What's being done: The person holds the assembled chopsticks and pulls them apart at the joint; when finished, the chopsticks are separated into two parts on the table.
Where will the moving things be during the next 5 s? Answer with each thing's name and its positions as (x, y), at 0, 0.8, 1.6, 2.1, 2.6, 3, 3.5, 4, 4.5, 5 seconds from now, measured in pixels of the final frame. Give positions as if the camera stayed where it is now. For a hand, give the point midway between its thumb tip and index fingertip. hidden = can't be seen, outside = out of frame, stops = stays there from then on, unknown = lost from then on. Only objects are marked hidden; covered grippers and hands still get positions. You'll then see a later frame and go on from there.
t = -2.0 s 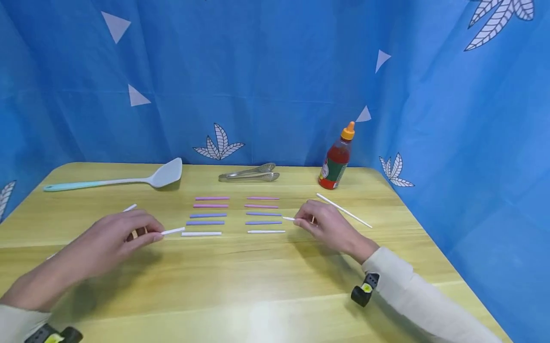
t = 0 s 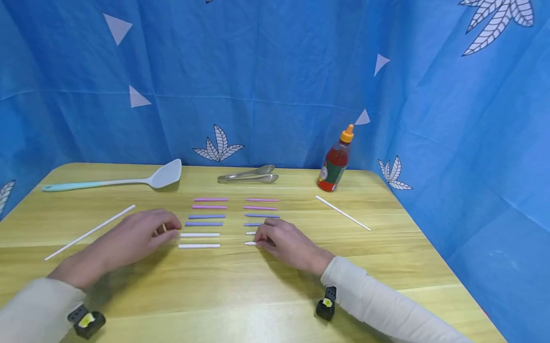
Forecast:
white chopstick handle half: (70, 245) (85, 259) (99, 224) (170, 235) (207, 249) (197, 249) (194, 254) (202, 256) stops
white chopstick tip half: (114, 217) (114, 222) (148, 215) (216, 231) (246, 245) (269, 235) (268, 248) (263, 255) stops
left hand: (184, 231) (122, 221) (114, 223) (180, 234) (218, 245) (203, 248) (197, 254) (205, 256) stops
right hand: (258, 243) (259, 243) (258, 242) (247, 225) (245, 245) (266, 237) (268, 248) (264, 253) (266, 246) (326, 211)

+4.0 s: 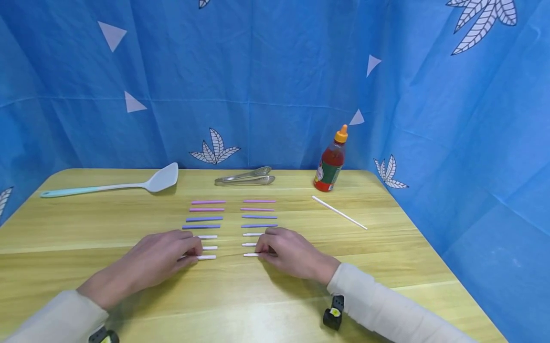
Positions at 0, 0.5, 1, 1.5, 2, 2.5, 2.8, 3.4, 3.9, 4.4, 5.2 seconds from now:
white chopstick handle half: (326, 205) (326, 205) (326, 205) (326, 205) (322, 204) (291, 202) (264, 218) (232, 247) (223, 255) (205, 254) (187, 270)
white chopstick tip half: (353, 221) (353, 221) (352, 220) (351, 219) (349, 217) (320, 214) (296, 224) (266, 244) (259, 255) (264, 255) (267, 265)
left hand: (203, 259) (202, 259) (203, 259) (203, 260) (203, 260) (206, 251) (216, 239) (230, 248) (225, 255) (205, 255) (192, 270)
right hand: (261, 254) (263, 247) (322, 211) (344, 215) (343, 214) (317, 213) (295, 223) (261, 245) (256, 255) (271, 255) (266, 266)

